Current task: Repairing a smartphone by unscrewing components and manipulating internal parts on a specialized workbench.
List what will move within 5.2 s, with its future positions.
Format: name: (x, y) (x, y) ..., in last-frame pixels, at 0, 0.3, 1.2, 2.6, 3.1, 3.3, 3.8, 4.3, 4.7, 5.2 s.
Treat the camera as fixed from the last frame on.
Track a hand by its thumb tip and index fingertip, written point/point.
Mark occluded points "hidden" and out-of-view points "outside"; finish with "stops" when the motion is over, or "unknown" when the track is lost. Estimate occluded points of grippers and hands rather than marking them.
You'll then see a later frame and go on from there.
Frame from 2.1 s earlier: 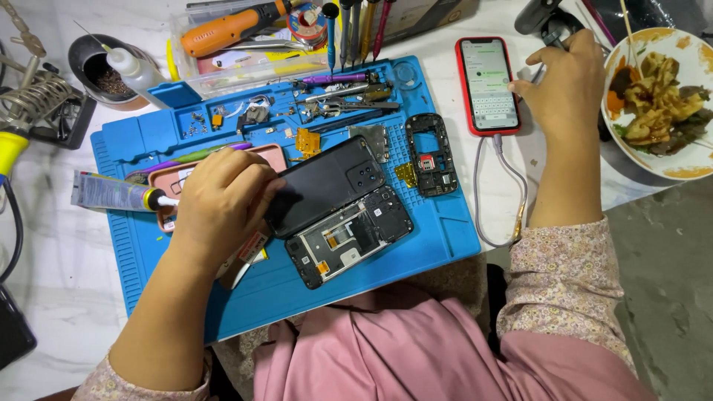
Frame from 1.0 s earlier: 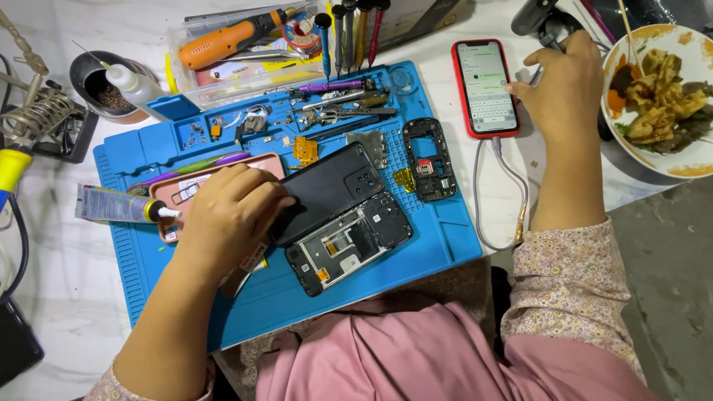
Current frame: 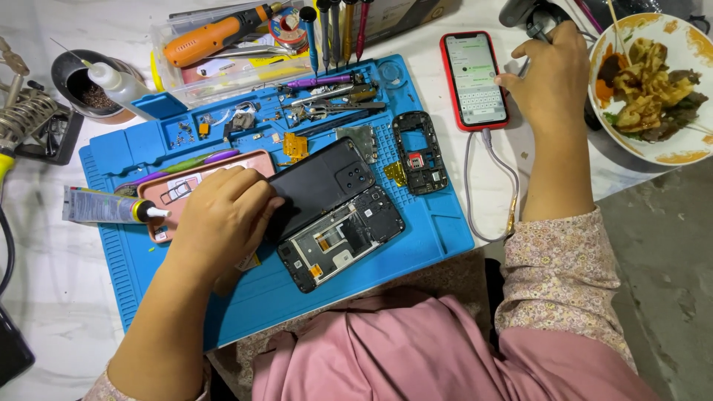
silver precision screwdriver: (528, 60) (529, 59) (528, 62) (525, 18) (493, 91) (480, 122) (442, 208) (375, 270) (401, 248) (366, 255)
left hand: (279, 194)/(262, 202) (275, 187)/(267, 188) (282, 193)/(266, 194) (281, 195)/(269, 194) (260, 203)/(252, 206) (242, 221)/(237, 213) (284, 215)/(288, 208) (307, 227)/(314, 223) (314, 218)/(319, 219) (316, 216)/(320, 215)
right hand: (500, 76)/(519, 50) (499, 77)/(518, 50) (499, 76)/(518, 51) (526, 46)/(490, 6) unknown

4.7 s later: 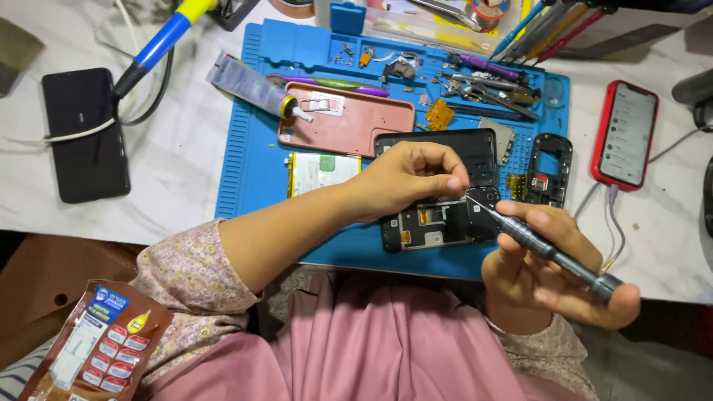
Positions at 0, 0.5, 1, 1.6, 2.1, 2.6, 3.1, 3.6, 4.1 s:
silver precision screwdriver: (543, 248) (536, 238) (543, 224) (573, 210) (574, 226) (508, 241) (429, 229) (421, 228) (406, 229)
brown Frisian Flag sachet: (98, 348) (98, 348) (98, 348) (98, 348) (98, 348) (98, 348) (188, 282) (202, 297) (268, 289)
left hand: (463, 184)/(461, 188) (465, 183)/(461, 185) (465, 183)/(471, 180) (446, 151)/(466, 152) (395, 316)/(409, 309) (252, 338)/(283, 274) (191, 297)/(178, 258) (224, 292)/(202, 261) (288, 301)/(266, 253)
right hand: (634, 284)/(539, 219) (506, 233)/(601, 277) (512, 219)/(618, 256) (539, 212)/(637, 208) (544, 227)/(629, 211) (484, 248)/(552, 230) (411, 235)/(446, 204) (402, 233)/(430, 203) (388, 235)/(411, 207)

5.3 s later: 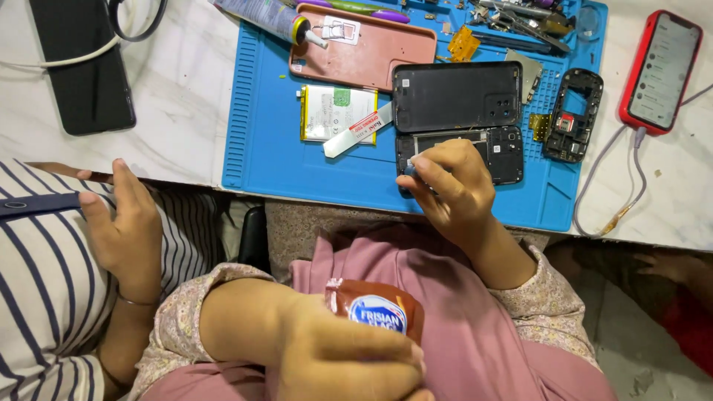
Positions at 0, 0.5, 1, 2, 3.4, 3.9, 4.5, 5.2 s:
silver precision screwdriver: (411, 169) (416, 167) (428, 168) (424, 154) (416, 174) hidden hidden (521, 62)
brown Frisian Flag sachet: (377, 312) (391, 345) (372, 343) (177, 326) hidden hidden hidden hidden
left hand: (366, 357)/(370, 360) (96, 205)/(131, 168) (110, 203)/(142, 171) (117, 304)/(169, 297) (88, 354)/(122, 348) outside (460, 87)/(471, 103) (439, 16)/outside
right hand: (403, 178)/(420, 164) (407, 175)/(428, 156) (414, 179)/(441, 159) (415, 178)/(428, 157) (416, 182)/(420, 162) (413, 181)/(411, 173) (425, 184)/(420, 171) (534, 99)/(518, 61)

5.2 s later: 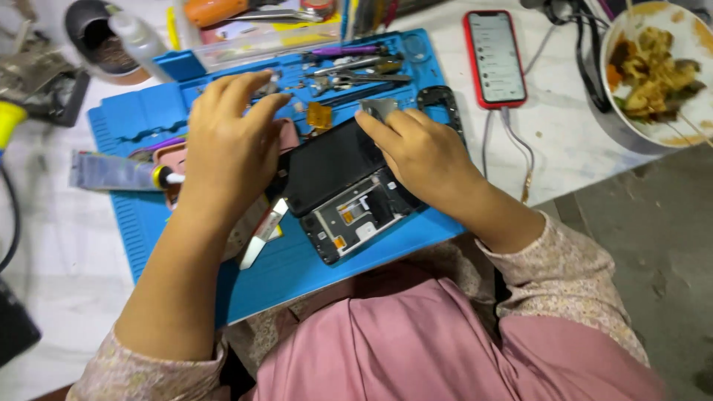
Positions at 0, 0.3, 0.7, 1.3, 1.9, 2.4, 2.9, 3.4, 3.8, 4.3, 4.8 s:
silver precision screwdriver: (371, 113) (396, 112) (421, 120) stops
wooden skewer: (695, 129) (695, 129) (695, 129) outside outside outside outside outside outside outside outside
brown piece of food: hidden hidden hidden (696, 86) outside (650, 48) (635, 59) (638, 64) (635, 61) (712, 56) (689, 48)
left hand: (274, 117)/(286, 97) (287, 121)/(280, 118) (296, 112)/(284, 124) (296, 112)/(285, 121) (293, 118)/(284, 125) (294, 123)/(286, 126) stops
right hand: (396, 137)/(363, 118) (410, 124)/(406, 97) outside outside outside (691, 89)/(677, 89) outside/(689, 93) outside/(691, 100) outside/(700, 89) outside outside

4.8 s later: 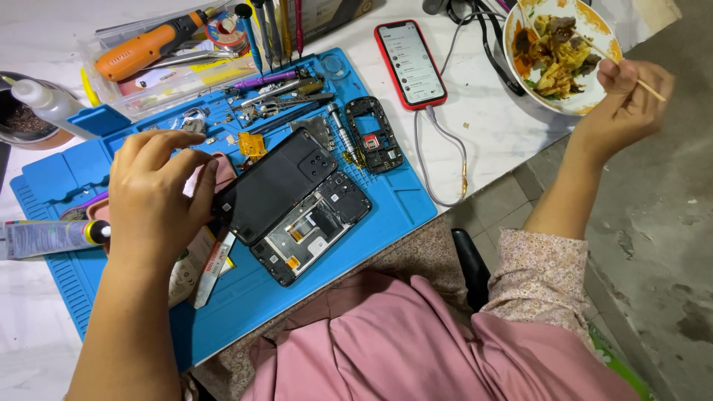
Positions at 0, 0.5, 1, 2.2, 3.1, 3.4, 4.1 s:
wooden skewer: (622, 68) (626, 91) (620, 92) (621, 84) (598, 267) (629, 268) (631, 118)
brown piece of food: (561, 28) (572, 50) (557, 69) (558, 19) hidden hidden hidden
right hand: (636, 66)/(615, 66) (643, 93)/(624, 87) (642, 91)/(623, 89) (668, 108)/(650, 100) (634, 272)/(632, 251) (656, 286)/(674, 250) (659, 129)/(643, 123)

